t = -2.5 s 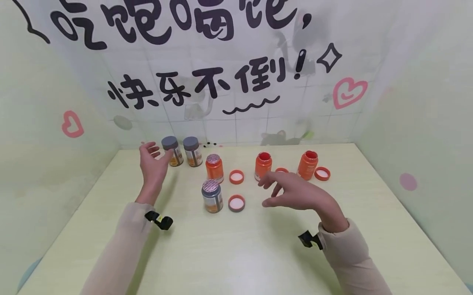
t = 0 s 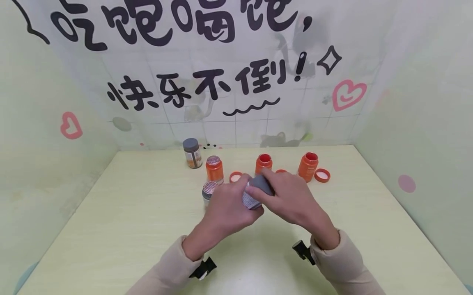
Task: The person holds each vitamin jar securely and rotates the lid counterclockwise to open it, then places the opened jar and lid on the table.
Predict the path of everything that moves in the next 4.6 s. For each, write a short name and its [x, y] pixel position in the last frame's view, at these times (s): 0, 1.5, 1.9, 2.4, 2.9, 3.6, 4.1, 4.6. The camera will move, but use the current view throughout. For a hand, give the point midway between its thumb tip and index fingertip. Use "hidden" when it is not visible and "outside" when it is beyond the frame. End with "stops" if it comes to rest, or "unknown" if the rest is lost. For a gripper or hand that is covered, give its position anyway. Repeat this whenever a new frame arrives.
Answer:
gray lid with orange inner rim: [261, 185] [264, 189] [262, 193] [261, 191] [264, 198] stops
right hand: [248, 190] [254, 190] [257, 192] [252, 195] [256, 194] [255, 192] [253, 195] [257, 195]

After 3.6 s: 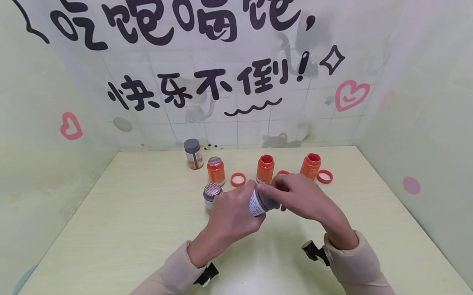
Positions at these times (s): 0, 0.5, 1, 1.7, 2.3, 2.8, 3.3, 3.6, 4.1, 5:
gray vitamin jar: [256, 204] [256, 204] [257, 204] [257, 204] [256, 203] [257, 205] [257, 203] [258, 204] [259, 205] [271, 201]
gray lid with orange inner rim: [268, 199] [268, 194] [269, 197] [268, 195] [268, 194] [268, 197] [268, 193] [269, 196] [272, 198] [303, 191]
left hand: [253, 201] [254, 202] [254, 201] [254, 201] [252, 200] [253, 201] [253, 201] [254, 202] [258, 203] [274, 197]
right hand: [257, 194] [256, 197] [260, 197] [255, 191] [256, 194] [254, 192] [255, 191] [255, 195] [258, 202] [290, 194]

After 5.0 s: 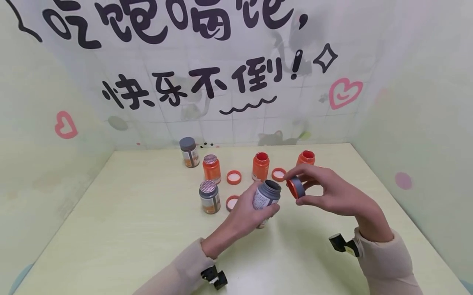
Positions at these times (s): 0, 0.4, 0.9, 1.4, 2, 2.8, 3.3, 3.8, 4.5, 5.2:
gray vitamin jar: [265, 198] [272, 188] [269, 192] [269, 193] [269, 188] stops
gray lid with orange inner rim: [296, 188] [305, 183] [306, 181] [301, 183] [291, 190] [290, 200] stops
gray vitamin jar with foil seal: [190, 155] [190, 155] [190, 155] [190, 155] [190, 155] [190, 155] [190, 155] [191, 154] [187, 157] [179, 176]
gray lid with orange inner rim: [187, 143] [187, 143] [187, 143] [187, 143] [187, 143] [187, 143] [187, 143] [188, 144] [186, 145] [182, 165]
left hand: [268, 194] [269, 184] [264, 189] [263, 187] [242, 160] [173, 159] [172, 161] [183, 150] [186, 147] [181, 168]
right hand: [284, 191] [292, 186] [295, 182] [289, 184] [281, 189] [278, 197] [279, 198] [285, 191] [280, 195] [276, 195]

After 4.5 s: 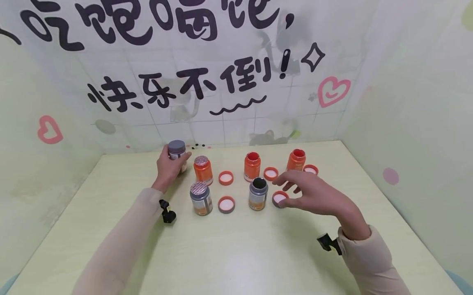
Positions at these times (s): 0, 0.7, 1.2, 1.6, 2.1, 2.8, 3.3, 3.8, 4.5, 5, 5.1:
gray vitamin jar with foil seal: [177, 159] [168, 180] [215, 202] [246, 206] [248, 212] [247, 215] [247, 218] [246, 214] stops
gray lid with orange inner rim: [176, 147] [171, 168] [223, 189] [254, 195] [255, 201] [257, 205] [258, 208] stops
left hand: [176, 148] [171, 171] [223, 195] [249, 204] [245, 206] [246, 210] [250, 213] [246, 210] stops
right hand: [270, 195] [266, 195] [253, 191] [248, 194] [249, 204] [251, 204] [251, 207] [247, 204] [246, 208] stops

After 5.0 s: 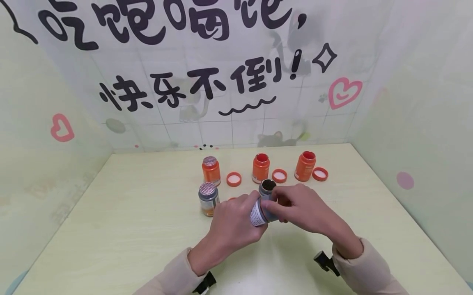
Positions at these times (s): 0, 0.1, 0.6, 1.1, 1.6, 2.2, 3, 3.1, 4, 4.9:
gray vitamin jar with foil seal: [258, 214] [258, 214] [258, 213] [258, 214] [258, 213] [259, 215] [259, 213] [259, 213] [264, 212] [315, 193]
gray lid with orange inner rim: [269, 210] [269, 209] [269, 207] [269, 209] [270, 207] [269, 209] [272, 208] [272, 208] [295, 192] [343, 162]
left hand: [256, 211] [256, 211] [256, 211] [255, 211] [256, 211] [256, 212] [257, 212] [257, 213] [267, 212] [317, 193]
right hand: [261, 207] [259, 208] [257, 206] [260, 210] [258, 209] [258, 209] [260, 212] [260, 212] [281, 195] [328, 165]

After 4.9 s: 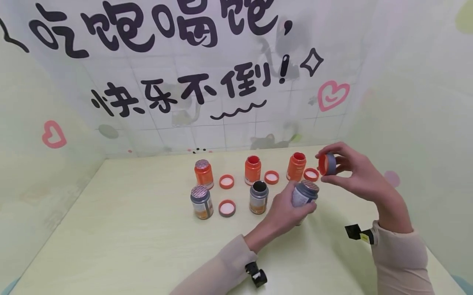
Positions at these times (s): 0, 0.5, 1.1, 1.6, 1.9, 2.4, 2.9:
gray vitamin jar with foil seal: [304, 195] [312, 188] [308, 188] stops
gray lid with orange inner rim: [327, 165] [336, 160] [345, 160] [335, 177] [324, 189] [320, 195] [320, 193]
left hand: [304, 194] [309, 186] [301, 185] [304, 188] [277, 191] [181, 160] [152, 150]
right hand: [314, 167] [323, 162] [333, 159] [321, 177] [312, 189] [308, 195] [308, 194]

